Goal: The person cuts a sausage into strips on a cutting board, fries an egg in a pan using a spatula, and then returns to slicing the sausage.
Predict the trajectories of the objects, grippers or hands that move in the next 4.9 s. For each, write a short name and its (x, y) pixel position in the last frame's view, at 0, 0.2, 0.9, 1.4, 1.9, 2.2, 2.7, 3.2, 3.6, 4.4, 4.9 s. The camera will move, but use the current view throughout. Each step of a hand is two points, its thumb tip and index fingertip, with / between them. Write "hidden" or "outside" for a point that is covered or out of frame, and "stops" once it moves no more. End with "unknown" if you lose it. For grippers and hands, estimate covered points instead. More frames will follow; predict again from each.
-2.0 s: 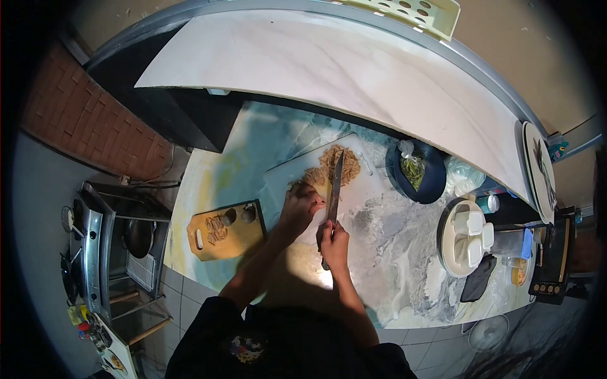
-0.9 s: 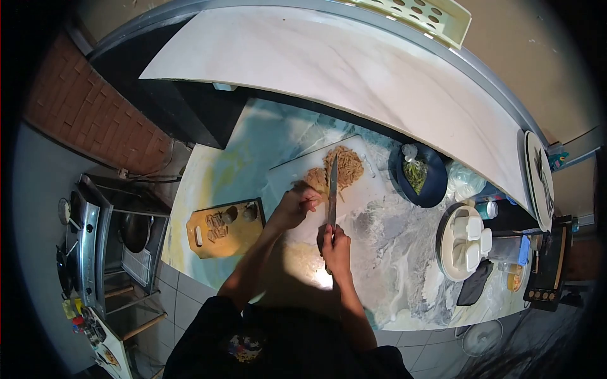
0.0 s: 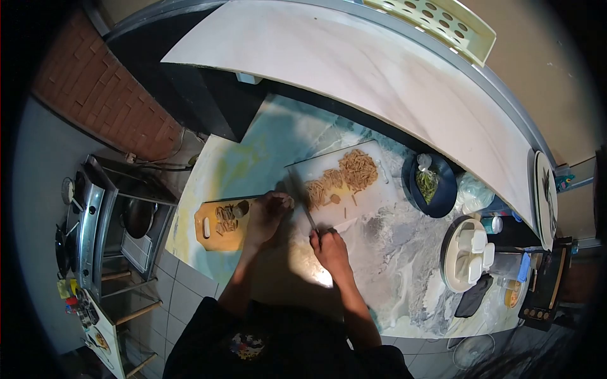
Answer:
sausage slice: (288, 202) (295, 204) stops
left hand: (287, 204)/(286, 199) (294, 207)/(295, 203) (298, 205)/(301, 197) (299, 205)/(298, 200) (299, 206)/(299, 198) (300, 205)/(300, 199) (299, 205)/(298, 197) (299, 205)/(297, 198) (297, 206)/(298, 199) (296, 206)/(297, 198) (295, 206)/(295, 204)

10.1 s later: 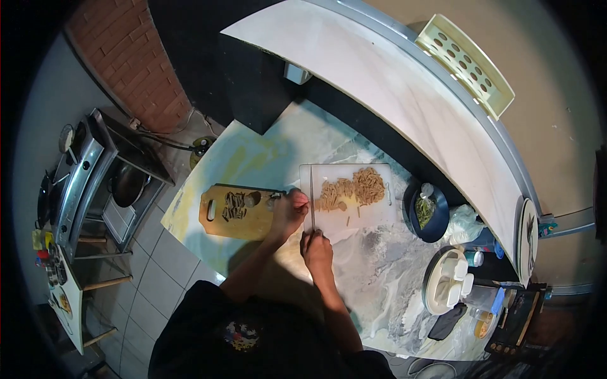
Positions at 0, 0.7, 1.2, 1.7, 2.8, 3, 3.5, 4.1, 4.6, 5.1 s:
long kitchen knife: (313, 213) (323, 220) (325, 220) (325, 220) (369, 246) (362, 249) (358, 249) (323, 227) (327, 223) (320, 226)
sausage slice: hidden hidden hidden hidden (346, 199) (347, 204) (351, 201) (306, 212) (311, 211) (311, 211)
left hand: (305, 205)/(303, 201) (311, 215)/(313, 207) (314, 219)/(315, 204) (314, 225)/(320, 210) (347, 216)/(349, 207) (350, 214)/(351, 207) (350, 205)/(353, 201) (302, 211)/(305, 207) (311, 214)/(311, 207) (310, 214)/(311, 206)
right hand: (308, 235)/(312, 237) (319, 232)/(316, 237) (319, 231)/(316, 233) (317, 234)/(317, 230) (357, 264)/(356, 261) (350, 264)/(348, 261) (348, 261)/(347, 268) (326, 248)/(328, 242) (327, 244)/(330, 243) (320, 248)/(324, 247)

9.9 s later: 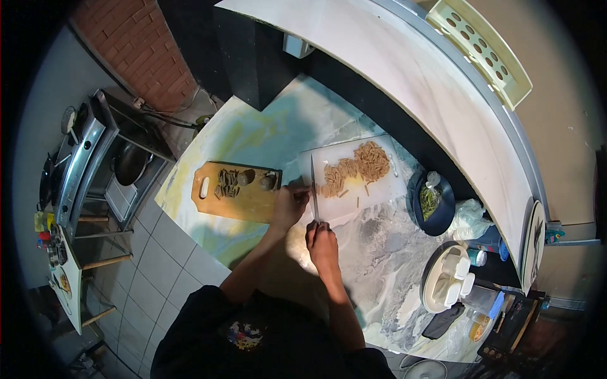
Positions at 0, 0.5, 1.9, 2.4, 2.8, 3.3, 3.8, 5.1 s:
long kitchen knife: (316, 207) (322, 208) (337, 218) (337, 218) (337, 218) hidden hidden hidden
left hand: (307, 194)/(309, 188) (307, 193)/(309, 188) (288, 271)/(324, 257) (150, 317)/(191, 288) (87, 337)/(96, 301) (58, 321)/(55, 290) unknown
right hand: (312, 227)/(318, 229) (317, 225)/(320, 227) (281, 301)/(280, 279) (192, 352)/(167, 313) (132, 364)/(102, 335) (87, 329)/(77, 319) (49, 256)/(46, 252) (54, 166)/(54, 162)

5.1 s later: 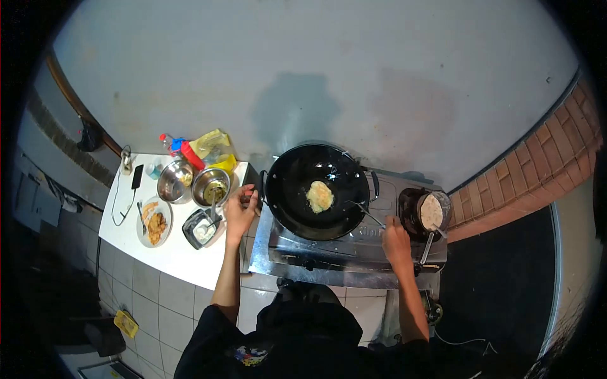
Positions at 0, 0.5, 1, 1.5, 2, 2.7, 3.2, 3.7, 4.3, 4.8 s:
slotted metal spatula: (372, 217) (367, 201) (368, 179) (352, 181) (347, 184) (330, 175) (338, 188) (340, 194) (368, 207) (367, 222)
fried egg: (320, 196) (320, 196) (320, 196) (319, 195) (312, 194) (294, 190) (315, 195) stops
right hand: (386, 231)/(390, 224) (384, 206)/(387, 197) (373, 167)/(379, 166) (356, 166)/(364, 170) (360, 173)/(363, 177) (341, 160)/(347, 168) (350, 175)/(354, 183) (356, 184)/(358, 190) (388, 225)/(385, 215) (391, 243)/(392, 231)

